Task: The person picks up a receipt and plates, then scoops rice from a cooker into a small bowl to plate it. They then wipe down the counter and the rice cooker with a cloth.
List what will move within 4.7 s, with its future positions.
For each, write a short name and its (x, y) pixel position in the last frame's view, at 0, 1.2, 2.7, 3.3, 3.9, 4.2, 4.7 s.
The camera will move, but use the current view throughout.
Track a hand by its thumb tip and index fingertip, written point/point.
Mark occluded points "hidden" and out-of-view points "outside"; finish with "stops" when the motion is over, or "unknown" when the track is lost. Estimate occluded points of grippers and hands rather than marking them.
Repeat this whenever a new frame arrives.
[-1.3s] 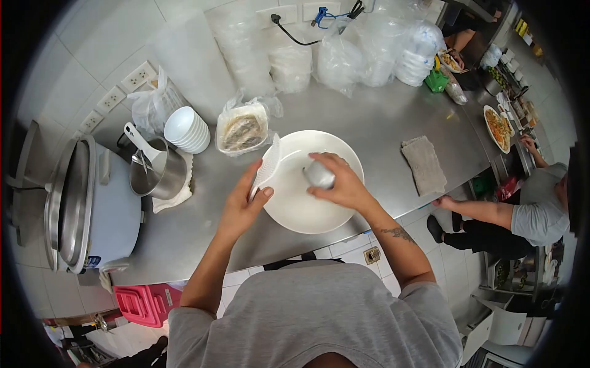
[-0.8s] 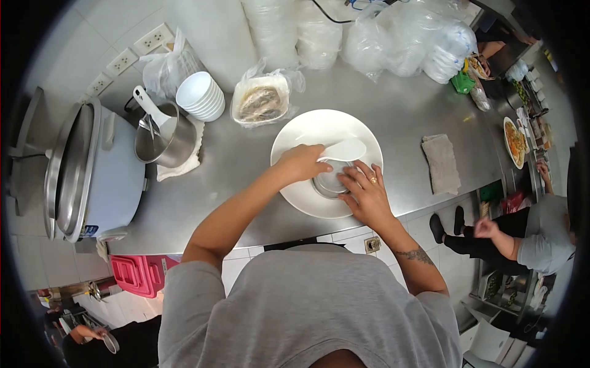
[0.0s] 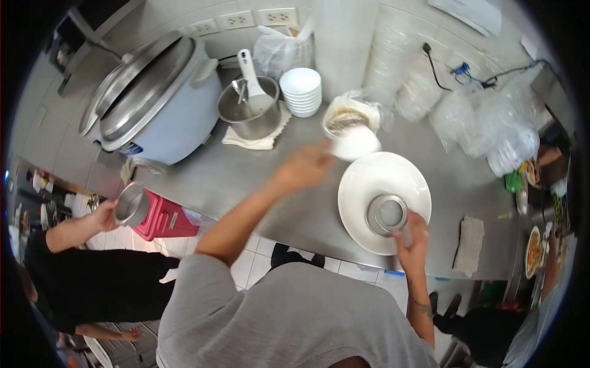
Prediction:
large white plate: (384, 202) (206, 235) (53, 219) hidden hidden hidden hidden
small metal bowl: (387, 214) (220, 237) (52, 217) hidden hidden hidden hidden
white rice paddle: (348, 145) (245, 87) (245, 87) (245, 87) hidden hidden hidden
smaller steel rice cooker lid: (124, 78) (124, 78) (151, 70) (92, 122) (102, 99) stops
left hand: (328, 161)/(325, 147) (190, 279)/(193, 263) (124, 64)/(131, 51) (68, 112)/(73, 101) (88, 91)/(93, 83) (91, 90)/(95, 82) (132, 163)/(134, 150)
right hand: (400, 232)/(412, 214) (256, 198)/(257, 184) (241, 145)/(237, 141) (245, 147)/(238, 141) (241, 145)/(244, 140) (261, 149)/(268, 145) (251, 151)/(260, 147)

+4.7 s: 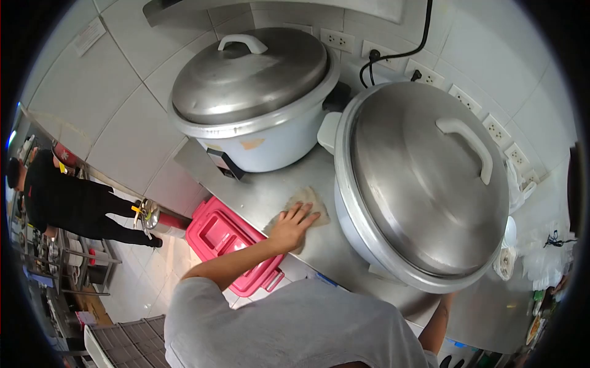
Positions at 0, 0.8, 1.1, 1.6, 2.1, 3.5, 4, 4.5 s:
white rice paddle: hidden hidden hidden (483, 220) (501, 237) (491, 307) (504, 307) hidden
beige wiping cloth: (299, 217) (261, 185) (285, 207) (402, 290) (443, 284) (434, 262) (465, 281) (483, 221)
steel pot with utensils: (487, 246) (487, 246) (487, 246) (480, 239) (494, 260) (475, 324) (490, 322) (490, 322)
left hand: (302, 229)/(318, 214) (264, 199)/(264, 182) (288, 229)/(292, 210) (403, 308)/(417, 296) (447, 305)/(456, 292) (437, 273)/(447, 259) (467, 278)/(474, 271) (481, 236)/(484, 233)
right hand: (462, 272)/(464, 267) (458, 272)/(463, 266) (488, 271)/(485, 267) (492, 248)/(494, 250) (500, 277)/(502, 277) (474, 344)/(477, 344) (513, 315)/(519, 315) (504, 246)/(508, 236)

